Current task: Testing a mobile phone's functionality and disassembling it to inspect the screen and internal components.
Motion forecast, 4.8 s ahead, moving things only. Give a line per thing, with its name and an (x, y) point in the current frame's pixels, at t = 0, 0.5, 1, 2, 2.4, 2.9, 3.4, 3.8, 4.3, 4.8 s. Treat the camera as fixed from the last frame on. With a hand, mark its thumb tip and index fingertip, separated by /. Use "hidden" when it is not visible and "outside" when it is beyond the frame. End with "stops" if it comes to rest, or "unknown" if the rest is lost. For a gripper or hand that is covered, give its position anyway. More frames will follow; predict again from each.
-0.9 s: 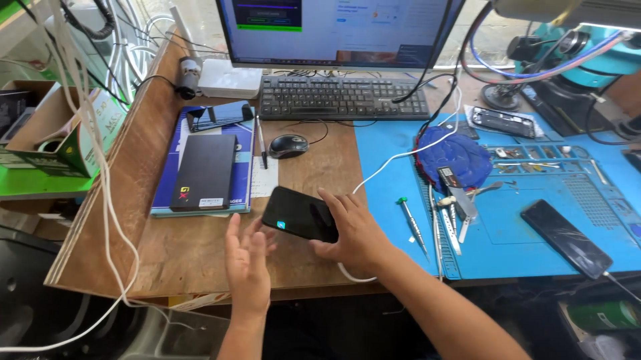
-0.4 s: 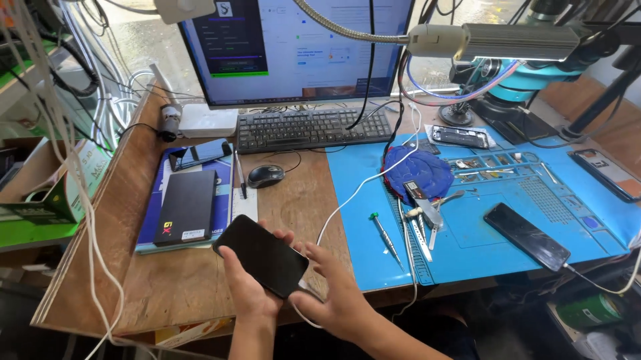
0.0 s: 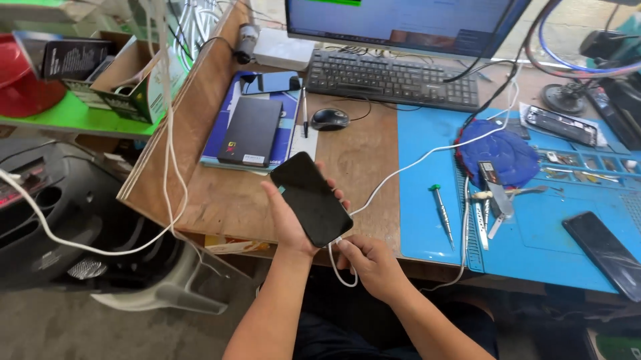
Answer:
black smartphone with teal sticker: (311, 199) (318, 207) (324, 210) (308, 197) (311, 200) (310, 200) (312, 200) (314, 201) (324, 211) (326, 211)
white charging cable: (393, 175) (398, 173) (398, 173) (382, 196) (384, 194) (383, 193) (383, 195) (383, 195) (394, 188) (394, 188)
left hand: (261, 180)/(319, 166) (278, 180)/(337, 174) (284, 179)/(343, 178) (264, 175)/(315, 172) (266, 178)/(319, 170) (265, 178)/(319, 169) (264, 182)/(326, 169) (269, 182)/(331, 174) (281, 183)/(348, 183) (285, 182)/(351, 185)
right hand: (340, 241)/(338, 262) (349, 196)/(338, 178) (356, 218)/(354, 194) (337, 286)/(331, 296) (340, 253)/(333, 257) (336, 247)/(329, 255) (336, 251)/(329, 260) (334, 253)/(327, 264) (366, 233)/(366, 233) (367, 232)/(367, 234)

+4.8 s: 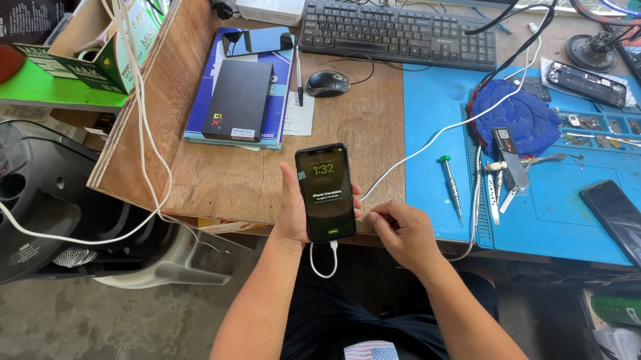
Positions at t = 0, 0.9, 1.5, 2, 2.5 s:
black smartphone with teal sticker: (325, 193) (326, 192) (327, 192) (339, 182) (340, 182)
white charging cable: (401, 162) (401, 162) (401, 162) (411, 167) (398, 175)
left hand: (279, 163)/(353, 162) (279, 163)/(353, 161) (283, 162)/(355, 167) (301, 166)/(347, 151) (309, 174)/(347, 157)
right hand: (371, 213)/(371, 215) (351, 237)/(368, 228) (350, 234)/(366, 226) (355, 260)/(355, 238) (354, 258)/(340, 271)

